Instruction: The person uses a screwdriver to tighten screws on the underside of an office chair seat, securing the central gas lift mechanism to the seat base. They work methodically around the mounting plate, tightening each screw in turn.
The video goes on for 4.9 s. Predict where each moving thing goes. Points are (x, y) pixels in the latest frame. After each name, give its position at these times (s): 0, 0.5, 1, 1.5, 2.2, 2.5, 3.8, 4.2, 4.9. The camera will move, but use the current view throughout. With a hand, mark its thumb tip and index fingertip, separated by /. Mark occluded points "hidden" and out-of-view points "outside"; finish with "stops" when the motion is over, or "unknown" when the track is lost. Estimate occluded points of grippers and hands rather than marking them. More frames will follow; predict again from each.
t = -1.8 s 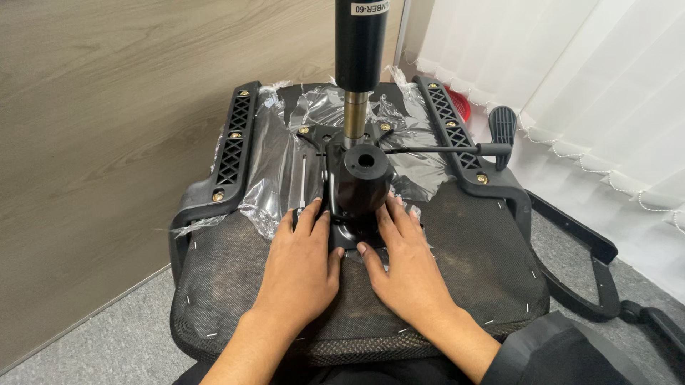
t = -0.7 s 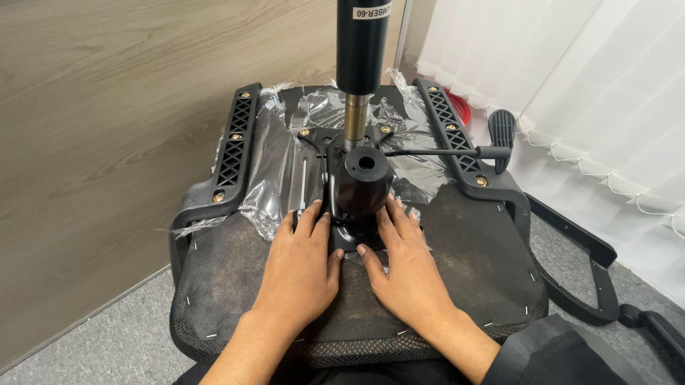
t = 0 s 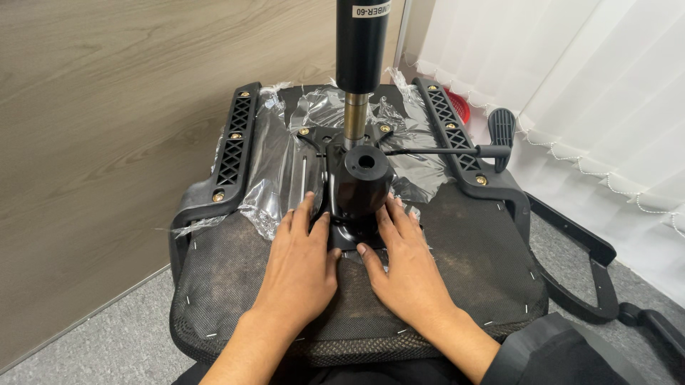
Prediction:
black-handled screwdriver: (302, 203) (299, 223) (305, 225) (343, 239) (480, 174) (496, 191) (513, 186) (511, 183) (502, 174)
left hand: (335, 254)/(324, 210) (307, 247)/(301, 193) (311, 224)/(289, 191) (322, 216)/(309, 191) (323, 247)/(317, 229) (349, 272)/(354, 258) (397, 226)/(398, 221) stops
right hand: (363, 248)/(383, 199) (371, 246)/(379, 212) (333, 306)/(319, 250) (357, 271)/(356, 236) (567, 168)/(539, 132) (573, 189)/(558, 149) (567, 165)/(555, 142) (564, 161)/(549, 137) (543, 145)/(530, 130)

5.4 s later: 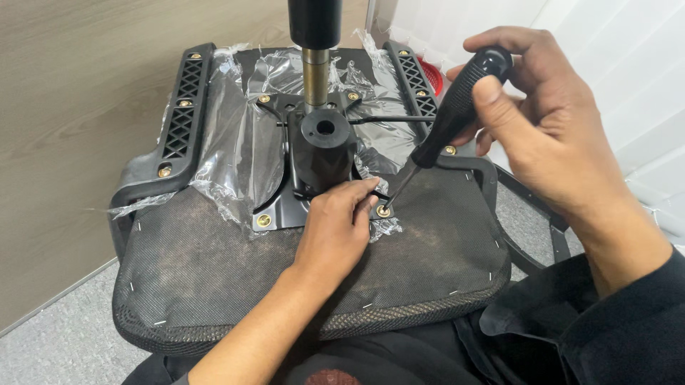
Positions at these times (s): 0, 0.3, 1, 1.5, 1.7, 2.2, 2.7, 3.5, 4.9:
black-handled screwdriver: (443, 130) (438, 128) (436, 129) (434, 127) (437, 118) (418, 119) (417, 118) (419, 119) (419, 124)
left hand: (372, 198)/(376, 178) (379, 195)/(399, 172) (387, 199)/(403, 190) (376, 204)/(399, 184) (363, 203)/(386, 167) (405, 143)/(406, 110) (431, 126)/(424, 111) (430, 138)/(424, 117) (436, 156)/(396, 137)
right hand: (481, 92)/(478, 54) (445, 95)/(461, 44) (452, 101)/(457, 27) (438, 103)/(442, 36) (458, 83)/(471, 14) (439, 78)/(445, 21) (437, 66)/(447, 32) (450, 60)/(435, 31) (451, 76)/(433, 40)

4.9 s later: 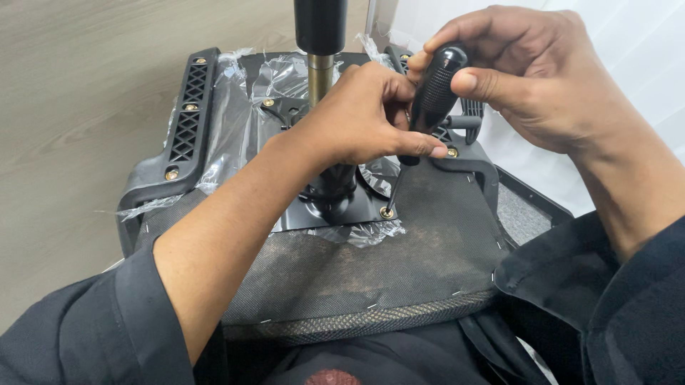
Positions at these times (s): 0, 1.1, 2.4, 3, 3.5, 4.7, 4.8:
left hand: (438, 156)/(399, 139) (428, 154)/(402, 138) (432, 162)/(413, 141) (430, 162)/(403, 137) (428, 166)/(401, 142) (425, 168)/(397, 148) (425, 169)/(398, 146)
right hand: (449, 81)/(432, 48) (450, 81)/(433, 33) (447, 80)/(459, 53) (437, 89)/(432, 38) (433, 91)/(427, 53) (443, 88)/(432, 48) (451, 88)/(434, 50)

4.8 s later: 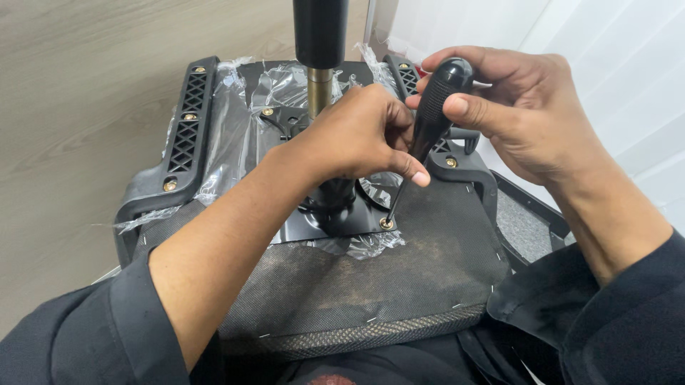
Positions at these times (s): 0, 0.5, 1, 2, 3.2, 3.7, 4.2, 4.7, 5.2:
black-handled screwdriver: (424, 137) (423, 135) (424, 137) (421, 134) (414, 140) (413, 141) (420, 143) (419, 148) (420, 150)
left hand: (422, 183)/(395, 159) (415, 183)/(397, 161) (418, 190)/(379, 165) (423, 188)/(395, 163) (418, 195)/(382, 168) (419, 192)/(380, 163) (418, 192)/(378, 164) (418, 197)/(387, 166) (419, 200)/(386, 168)
right hand: (449, 106)/(432, 67) (460, 95)/(455, 53) (437, 109)/(443, 59) (450, 100)/(422, 54) (404, 105)/(421, 113) (397, 110)/(420, 93) (403, 110)/(424, 95) (412, 131)/(422, 107) (397, 107)/(447, 93)

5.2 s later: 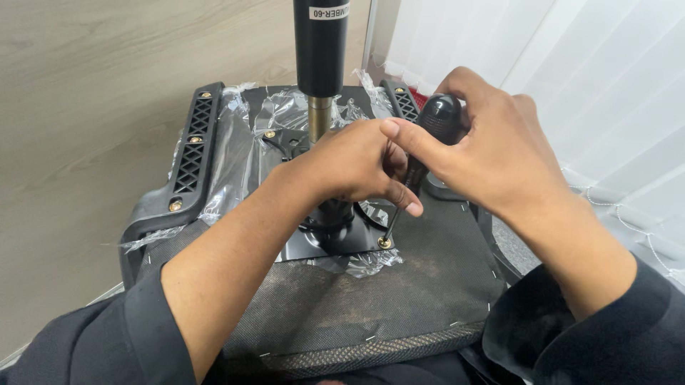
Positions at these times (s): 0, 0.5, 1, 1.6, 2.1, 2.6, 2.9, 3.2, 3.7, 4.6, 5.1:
left hand: (417, 217)/(385, 187) (414, 218)/(388, 186) (416, 222)/(385, 196) (416, 215)/(390, 194) (414, 215)/(385, 196) (415, 210)/(391, 183) (411, 215)/(383, 193) (415, 207)/(373, 184) (415, 213)/(371, 190) (423, 211)/(384, 185) (427, 215)/(382, 187)
right hand: (394, 132)/(441, 119) (402, 130)/(439, 129) (400, 146)/(431, 131) (420, 166)/(417, 142) (434, 177)/(418, 152) (402, 145)/(438, 139) (410, 165)/(418, 143) (409, 144)/(438, 136) (409, 157)/(418, 139) (425, 145)/(408, 118) (399, 146)/(398, 152)

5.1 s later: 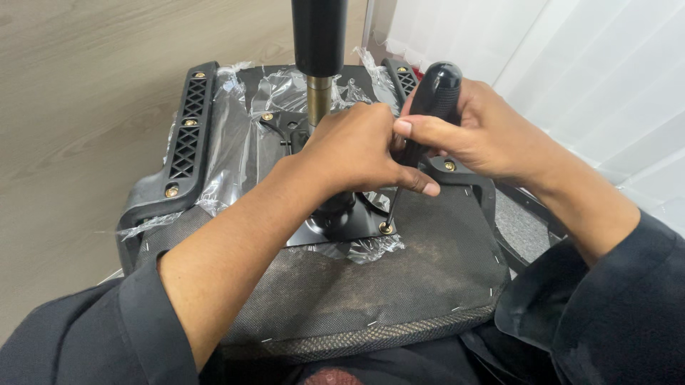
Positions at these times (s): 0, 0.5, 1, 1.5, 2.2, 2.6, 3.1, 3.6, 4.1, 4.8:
left hand: (430, 200)/(383, 170) (414, 179)/(382, 168) (413, 179)/(390, 163) (421, 189)/(383, 176) (411, 156)/(411, 147) (410, 155)/(397, 150) (415, 162)/(391, 152) (419, 164)/(386, 153) (418, 166)/(394, 159) (422, 171)/(388, 162)
right hand: (402, 126)/(400, 133) (417, 118)/(411, 93) (411, 118)/(419, 111) (424, 131)/(404, 104) (425, 119)/(411, 88) (411, 111)/(420, 106) (419, 119)/(410, 107) (429, 116)/(402, 101) (406, 120)/(418, 118) (411, 127)/(398, 95)

